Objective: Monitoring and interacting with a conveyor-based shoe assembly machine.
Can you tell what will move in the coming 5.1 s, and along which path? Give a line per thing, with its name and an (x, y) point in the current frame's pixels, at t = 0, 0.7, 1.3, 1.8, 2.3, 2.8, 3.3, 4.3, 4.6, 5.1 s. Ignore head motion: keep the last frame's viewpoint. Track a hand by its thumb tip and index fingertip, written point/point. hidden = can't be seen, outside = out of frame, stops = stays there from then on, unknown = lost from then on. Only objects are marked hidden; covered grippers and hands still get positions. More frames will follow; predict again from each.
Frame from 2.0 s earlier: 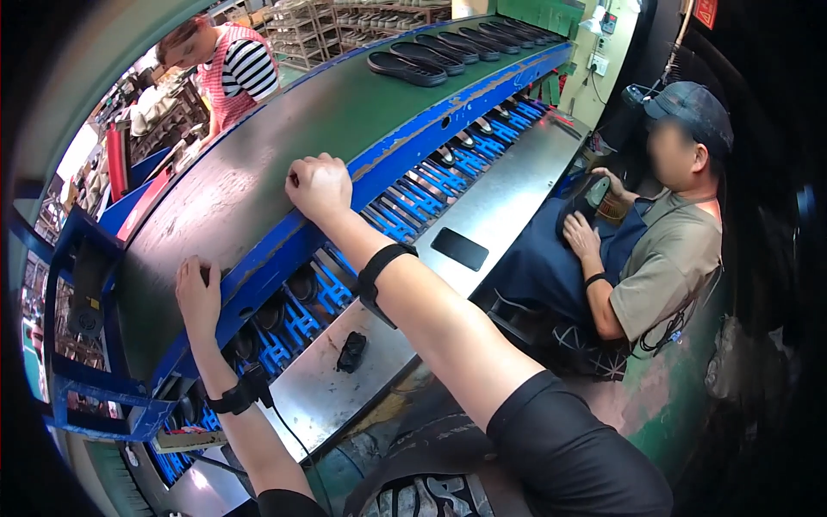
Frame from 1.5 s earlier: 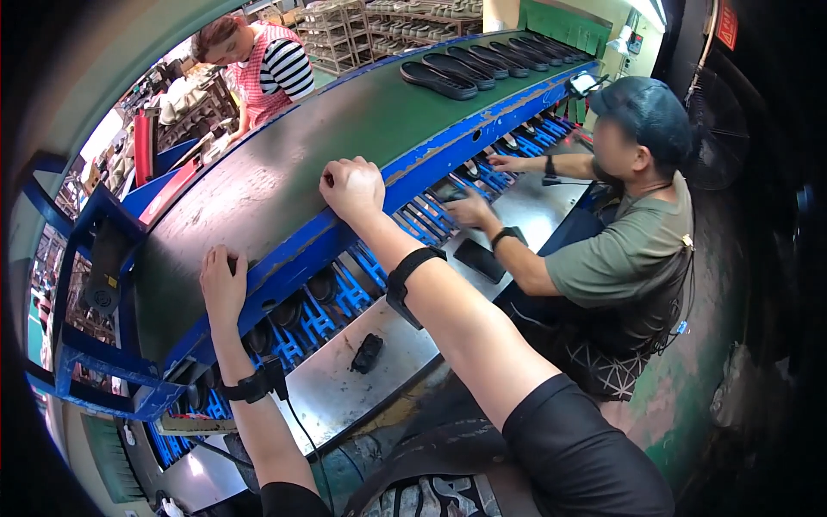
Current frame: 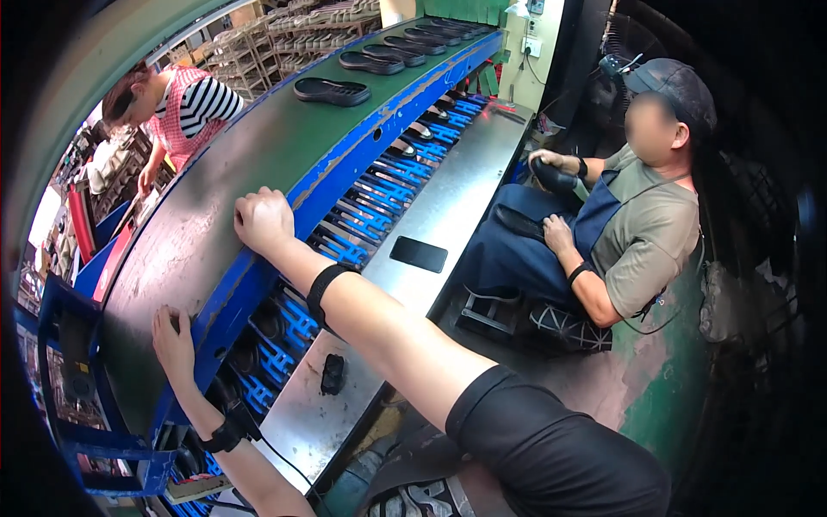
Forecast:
left hand: (181, 313)/(174, 317) (189, 309)/(180, 314) (188, 314)/(181, 312) (180, 311)/(176, 304) (172, 318)/(169, 311) (166, 320)/(162, 314) (166, 320)/(163, 314) (171, 317)/(166, 313) (189, 316)/(183, 312) (187, 314)/(184, 312)
right hand: (241, 215)/(246, 218) (247, 211)/(251, 212) (240, 215)/(246, 215) (236, 225)/(241, 223) (231, 231)/(233, 234) (227, 233)/(230, 235) (229, 234)/(230, 235) (235, 229)/(238, 228) (246, 232)/(254, 231) (247, 223)/(252, 223)

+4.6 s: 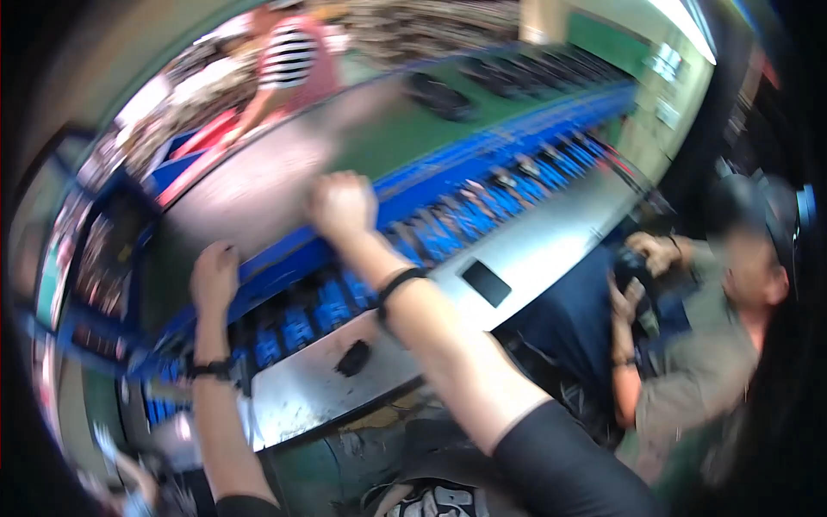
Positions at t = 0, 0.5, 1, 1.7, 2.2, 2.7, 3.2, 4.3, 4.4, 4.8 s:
left hand: (230, 252)/(227, 245) (228, 251)/(226, 247) (223, 248)/(221, 254) (215, 252)/(215, 258) (208, 252)/(207, 260) (208, 256)/(206, 265) (224, 246)/(224, 256) (229, 235)/(232, 245) (231, 238)/(232, 248) (217, 248)/(216, 260)
right hand: (315, 196)/(324, 199) (319, 188)/(324, 190) (316, 187)/(321, 189) (310, 191)/(319, 194) (302, 192)/(311, 194) (299, 193)/(306, 192) (323, 185)/(331, 185) (331, 177)/(337, 174) (329, 181)/(335, 176) (312, 191)/(321, 194)

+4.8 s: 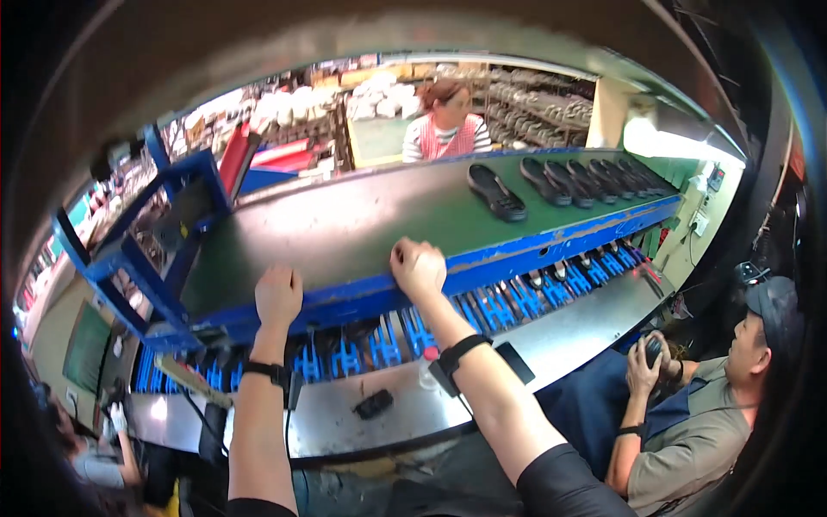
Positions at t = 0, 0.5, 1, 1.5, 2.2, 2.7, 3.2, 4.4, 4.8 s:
right hand: (396, 251)/(403, 255) (393, 217)/(418, 192) (377, 266)/(389, 268) (386, 264)/(393, 261) (389, 261)/(392, 260) (393, 260)/(400, 255) (394, 261)/(407, 259) stops

